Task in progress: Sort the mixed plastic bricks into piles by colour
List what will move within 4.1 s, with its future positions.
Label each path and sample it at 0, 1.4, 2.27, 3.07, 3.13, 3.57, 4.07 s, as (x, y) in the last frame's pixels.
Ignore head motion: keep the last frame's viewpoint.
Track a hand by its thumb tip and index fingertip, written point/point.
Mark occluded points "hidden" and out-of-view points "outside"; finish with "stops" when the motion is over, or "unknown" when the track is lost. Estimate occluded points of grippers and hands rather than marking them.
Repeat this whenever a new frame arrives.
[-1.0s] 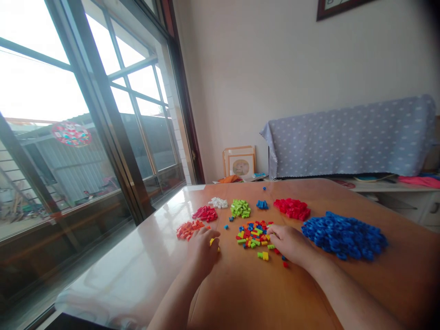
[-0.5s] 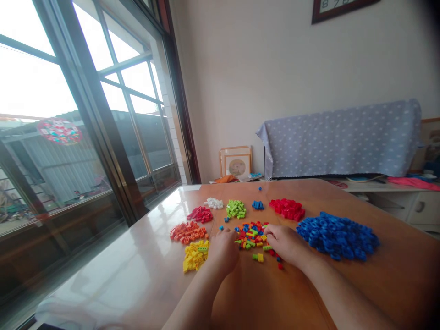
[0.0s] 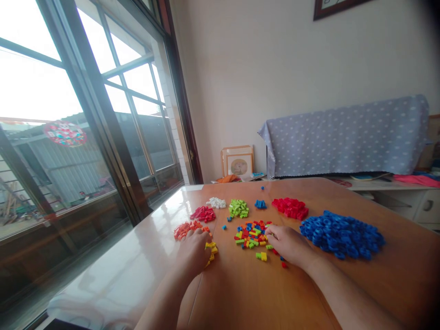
left hand: (207, 250)/(213, 244) (235, 200)/(232, 198) unknown

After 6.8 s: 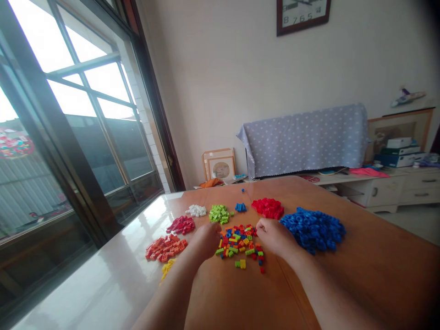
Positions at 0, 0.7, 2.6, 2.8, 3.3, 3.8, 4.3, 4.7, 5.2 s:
pile of mixed-colour bricks: (240, 242) (236, 242) (251, 267) (254, 270) (251, 263) stops
left hand: (219, 235)/(222, 237) (240, 236)/(235, 227) (235, 230)/(239, 232) (239, 232)/(243, 235) (214, 220)/(223, 223) (216, 222)/(213, 221) (221, 231)/(213, 232) (227, 236)/(219, 239) (226, 236)/(221, 242)
right hand: (261, 230)/(260, 235) (243, 233)/(241, 222) (234, 238)/(233, 239) (236, 239)/(235, 244) (233, 236)/(230, 237) (241, 231)/(239, 227) (251, 231)/(247, 228) (253, 228)/(250, 226) (255, 225)/(253, 224)

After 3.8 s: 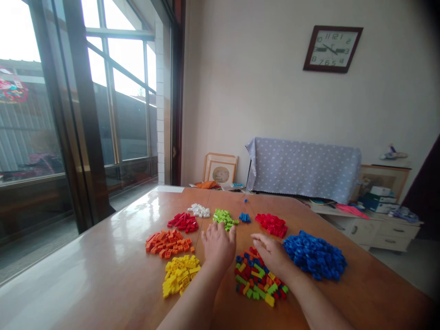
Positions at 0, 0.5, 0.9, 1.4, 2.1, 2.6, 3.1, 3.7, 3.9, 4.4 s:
left hand: (233, 227)/(225, 225) (232, 237)/(220, 236) (239, 244)/(228, 245) (238, 244)/(230, 249) (238, 244)/(229, 248) (238, 243)/(230, 245) (247, 257)/(248, 257) (242, 255)/(247, 253) (235, 248)/(242, 246) (226, 224)/(227, 221)
right hand: (256, 242)/(250, 237) (264, 244)/(258, 240) (267, 242)/(261, 238) (270, 239)/(265, 237) (271, 238)/(266, 237) (272, 238)/(267, 237) (272, 253)/(270, 257) (272, 254)/(270, 256) (263, 248)/(258, 245) (254, 254)/(248, 252)

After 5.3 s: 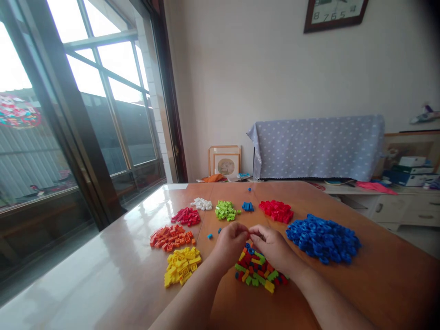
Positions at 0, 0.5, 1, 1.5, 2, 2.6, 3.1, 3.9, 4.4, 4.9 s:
small orange brick: (249, 236) (245, 235) (206, 218) (168, 228) hidden hidden hidden hidden hidden hidden
small red brick: hidden hidden hidden hidden hidden hidden hidden hidden (248, 242) (229, 226)
left hand: (248, 235)/(249, 236) (246, 235)/(245, 231) (205, 216)/(204, 218) (167, 225)/(168, 225) (234, 224)/(236, 220) (241, 254)/(244, 246) (237, 247)/(243, 244) (236, 245)/(241, 244) (245, 245)/(248, 246) (228, 230)/(229, 231)
right hand: (250, 235)/(247, 237) (249, 235)/(249, 233) (258, 233)/(255, 236) (260, 232)/(258, 238) (274, 229)/(267, 226) (271, 246)/(265, 244) (268, 236)/(266, 240) (263, 235)/(262, 235) (250, 243)/(250, 243) (253, 235)/(253, 237)

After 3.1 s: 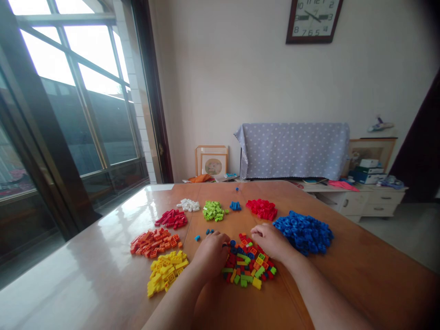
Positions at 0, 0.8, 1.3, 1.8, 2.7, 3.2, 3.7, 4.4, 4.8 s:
small red brick: hidden hidden (237, 242) (218, 227) hidden hidden hidden hidden hidden
left hand: (226, 248)/(232, 244) (225, 246)/(230, 244) (234, 245)/(236, 246) (217, 231)/(218, 232) unknown
right hand: (255, 235)/(253, 238) (251, 234)/(250, 234) (239, 243)/(239, 243) (242, 235)/(242, 236) (250, 227)/(250, 233) (254, 226)/(253, 231) (251, 254)/(252, 249) (248, 247)/(247, 248) (252, 251)/(245, 246)

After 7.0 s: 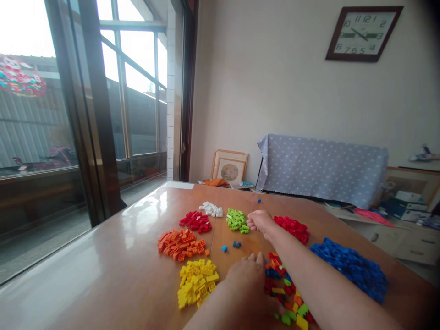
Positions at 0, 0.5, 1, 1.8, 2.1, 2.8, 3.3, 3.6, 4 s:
long yellow brick: (278, 291) (278, 291) (278, 291) (278, 285) (278, 280) (259, 278) (231, 291) (225, 288) (219, 288)
left hand: (290, 324)/(268, 256) (283, 329)/(269, 258) (287, 328)/(270, 260) (286, 328)/(270, 258) (287, 326)/(271, 258) (252, 229)/(249, 229) (227, 214)/(225, 221) stops
right hand: (249, 218)/(249, 219) (278, 254)/(280, 257) (293, 291)/(285, 285) (291, 291)/(284, 284) (289, 285)/(286, 283) (271, 272)/(272, 274) (245, 289)/(237, 286) (237, 300)/(229, 287) (226, 300)/(225, 281)

